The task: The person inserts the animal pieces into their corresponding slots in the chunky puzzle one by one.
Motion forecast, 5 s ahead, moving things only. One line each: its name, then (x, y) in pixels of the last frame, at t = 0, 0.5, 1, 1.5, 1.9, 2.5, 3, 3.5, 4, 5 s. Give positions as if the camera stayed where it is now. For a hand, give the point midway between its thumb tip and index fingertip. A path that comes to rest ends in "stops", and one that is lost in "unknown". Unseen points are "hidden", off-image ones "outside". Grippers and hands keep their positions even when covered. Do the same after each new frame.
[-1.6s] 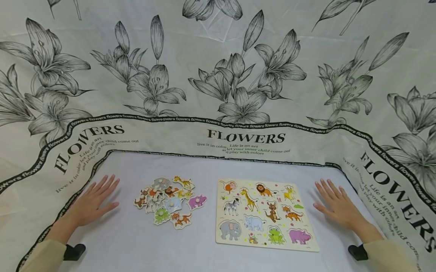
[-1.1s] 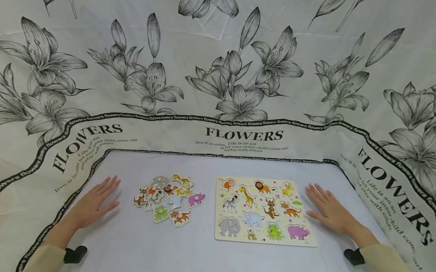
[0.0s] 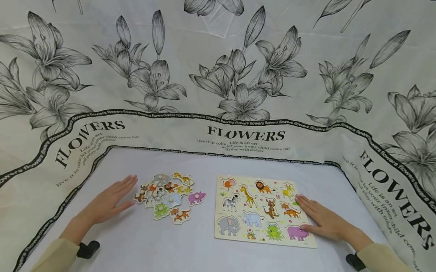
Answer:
green frog puzzle piece: (161, 210) (161, 210) (161, 210) (161, 210) (161, 210) (163, 210) (163, 210) (163, 211) (166, 211) (174, 211)
left hand: (144, 190) (156, 193) (164, 198) (167, 201) (168, 206) (169, 208) (169, 208) (169, 208) (171, 208) (179, 208)

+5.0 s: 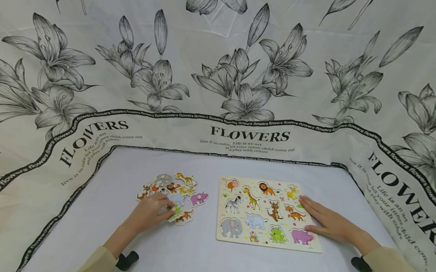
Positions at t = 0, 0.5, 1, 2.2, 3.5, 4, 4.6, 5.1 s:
green frog puzzle piece: (176, 212) (180, 212) (189, 212) (218, 217) (235, 219) (243, 222) (256, 224) (263, 227)
left hand: (181, 209) (185, 210) (197, 208) (225, 213) (241, 215) (249, 218) (261, 219) (269, 223)

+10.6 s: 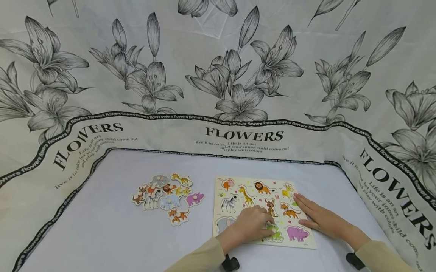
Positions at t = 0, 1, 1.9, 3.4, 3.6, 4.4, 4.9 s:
left hand: (280, 227) (258, 212) (231, 197) (203, 194) stops

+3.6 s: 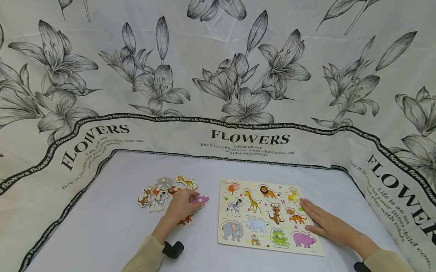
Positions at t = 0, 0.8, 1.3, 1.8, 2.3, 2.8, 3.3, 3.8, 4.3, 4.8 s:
purple hippo puzzle piece: (200, 201) (200, 201) (200, 201) (201, 200) (202, 198) (207, 200) (215, 203) (227, 208) (239, 213) (250, 217)
left hand: (207, 198) (208, 200) (208, 200) (209, 200) (211, 198) (215, 200) (224, 202) (234, 207) (246, 211) (257, 216)

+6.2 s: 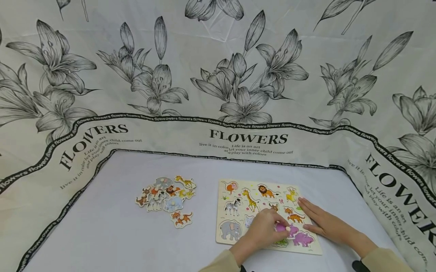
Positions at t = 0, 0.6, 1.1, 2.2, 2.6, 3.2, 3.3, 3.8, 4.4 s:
purple hippo puzzle piece: (287, 230) (296, 235) (301, 238) stops
left hand: (295, 228) (304, 233) (306, 235) (311, 236) (310, 236) (309, 233) (308, 232) (300, 226) (282, 216)

